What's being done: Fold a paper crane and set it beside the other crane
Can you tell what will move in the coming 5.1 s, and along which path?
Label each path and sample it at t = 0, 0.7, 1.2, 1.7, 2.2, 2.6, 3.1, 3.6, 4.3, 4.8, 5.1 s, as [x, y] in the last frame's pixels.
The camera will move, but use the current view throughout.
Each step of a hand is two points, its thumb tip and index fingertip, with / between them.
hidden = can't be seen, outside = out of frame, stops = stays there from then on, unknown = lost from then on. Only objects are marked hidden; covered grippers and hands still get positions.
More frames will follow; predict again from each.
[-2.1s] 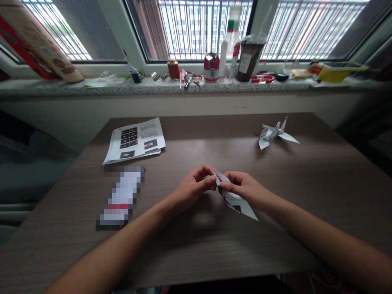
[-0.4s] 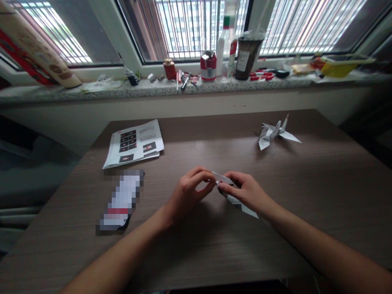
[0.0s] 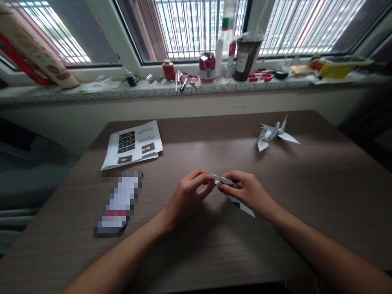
white printed paper crane: [233, 194] [239, 193] [239, 193] [236, 195] [236, 196] [233, 195] [229, 196] [230, 200] [226, 199] [227, 187] [222, 184]
left hand: [214, 184]/[216, 185] [222, 182]/[223, 181] [223, 183]/[220, 184] [223, 182]/[216, 181] [222, 184]/[221, 187] [217, 179]/[216, 186] [215, 178]/[215, 182] [217, 179]/[217, 177] [212, 174]/[211, 179] [223, 186]/[221, 183] [221, 184]/[221, 183]
right hand: [219, 187]/[220, 185] [224, 180]/[223, 180] [224, 181]/[223, 181] [223, 183]/[222, 182] [223, 182]/[224, 183] [221, 181]/[221, 181] [219, 183]/[219, 185] [220, 184]/[218, 187] [219, 185]/[215, 188] [225, 175]/[224, 180] [223, 179]/[221, 181]

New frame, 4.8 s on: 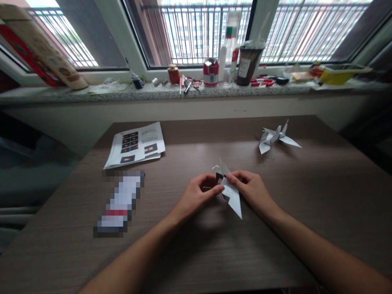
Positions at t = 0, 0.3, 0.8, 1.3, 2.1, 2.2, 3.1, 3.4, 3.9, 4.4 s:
white printed paper crane: [228, 189] [223, 185] [223, 185] [217, 177] [222, 179] [221, 180] [219, 178] [219, 178] [222, 182] [223, 180]
left hand: [225, 188]/[223, 184] [223, 185]/[223, 184] [223, 183]/[222, 187] [215, 176]/[212, 179] [215, 179]/[214, 178] [213, 177]/[210, 174] [209, 174]/[209, 175] [209, 173]/[207, 175] [216, 179]/[214, 185] [216, 178]/[215, 187]
right hand: [226, 176]/[225, 182] [225, 180]/[223, 182] [224, 181]/[225, 187] [224, 181]/[227, 182] [226, 179]/[225, 179] [227, 178]/[226, 179] [230, 173]/[231, 177] [231, 172]/[233, 177] [229, 176]/[229, 183] [231, 176]/[227, 183]

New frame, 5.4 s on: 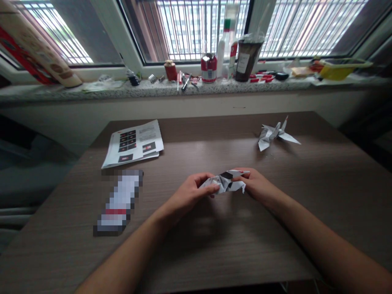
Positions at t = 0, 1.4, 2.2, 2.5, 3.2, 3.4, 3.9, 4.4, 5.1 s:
white printed paper crane: [224, 183] [221, 190] [217, 181] [220, 176] [223, 182] [223, 182] [223, 178] [222, 180] [224, 182]
left hand: [221, 188]/[219, 187] [219, 178]/[218, 187] [211, 171]/[208, 180] [213, 175]/[213, 182] [217, 179]/[214, 183] [215, 177]/[213, 182] [212, 175]/[211, 180] [214, 176]/[212, 178] [214, 176]/[212, 183]
right hand: [228, 179]/[226, 181] [225, 181]/[228, 187] [223, 186]/[222, 188] [227, 177]/[225, 181] [229, 178]/[230, 184] [230, 178]/[231, 184] [230, 177]/[234, 183] [230, 180]/[230, 183] [231, 179]/[232, 187]

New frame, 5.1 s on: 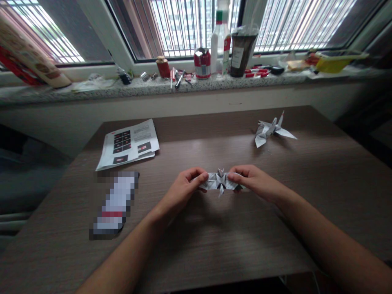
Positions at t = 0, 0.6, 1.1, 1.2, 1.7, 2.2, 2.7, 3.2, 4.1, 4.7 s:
white printed paper crane: [220, 180] [222, 183] [222, 184] [223, 184] [223, 182] [222, 182] [225, 190] [222, 184] [215, 179] [219, 181]
left hand: [210, 174]/[208, 182] [213, 177]/[211, 184] [214, 180]/[214, 187] [213, 181]/[214, 187] [212, 180]/[212, 187] [212, 179]/[210, 187] [210, 176]/[212, 172] [213, 182]/[213, 181] [208, 176]/[209, 177] [212, 179]/[213, 180]
right hand: [228, 176]/[229, 185] [227, 186]/[229, 186] [229, 185]/[230, 188] [230, 185]/[230, 187] [232, 185]/[232, 186] [230, 184]/[229, 186] [230, 182]/[229, 182] [230, 175]/[230, 175] [223, 180]/[226, 184] [221, 181]/[221, 177]

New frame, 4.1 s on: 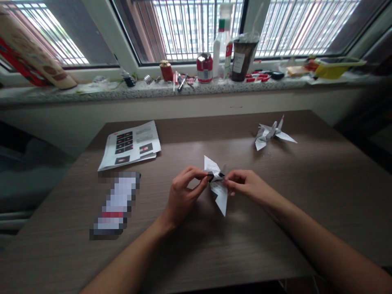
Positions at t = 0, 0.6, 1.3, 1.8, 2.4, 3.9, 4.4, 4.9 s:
white printed paper crane: [216, 181] [220, 183] [218, 176] [220, 187] [221, 183] [270, 164] [280, 146] [278, 147]
left hand: [209, 178]/[210, 179] [213, 181]/[213, 182] [208, 180]/[210, 179] [213, 181]/[212, 186] [211, 177]/[208, 185] [226, 164]/[226, 163] [225, 167]/[227, 165] [226, 169]/[227, 166]
right hand: [223, 182]/[226, 186] [222, 183]/[221, 179] [222, 182]/[224, 184] [225, 183]/[227, 189] [228, 180]/[231, 187] [283, 165]/[284, 165] [289, 151]/[291, 152] [290, 152]/[293, 151]

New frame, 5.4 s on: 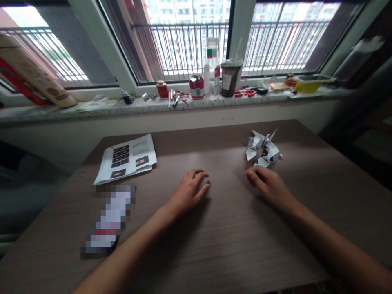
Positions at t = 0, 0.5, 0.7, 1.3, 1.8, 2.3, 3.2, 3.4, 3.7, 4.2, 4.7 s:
printed paper sheet with photo grid: [127, 158] [127, 158] [127, 158] [127, 158] [129, 158] [128, 158] [194, 172] [205, 178] [206, 184] [209, 187] [210, 188]
left hand: [208, 185]/[211, 178] [198, 192]/[201, 183] [196, 191]/[199, 182] [152, 166]/[154, 160] [152, 168]/[149, 163] [147, 163]/[148, 165] [195, 198]/[198, 199] [196, 207]/[201, 208] [195, 209]/[203, 207] [204, 198]/[201, 174] [204, 199]/[201, 175]
right hand: [248, 173]/[247, 178] [220, 195]/[211, 186] [220, 197]/[211, 189] [222, 197]/[211, 190] [222, 196]/[212, 190] [222, 196]/[211, 190] [226, 186]/[218, 177] [223, 190]/[213, 180] [223, 197]/[211, 186] [220, 204]/[210, 188] [224, 198]/[215, 180]

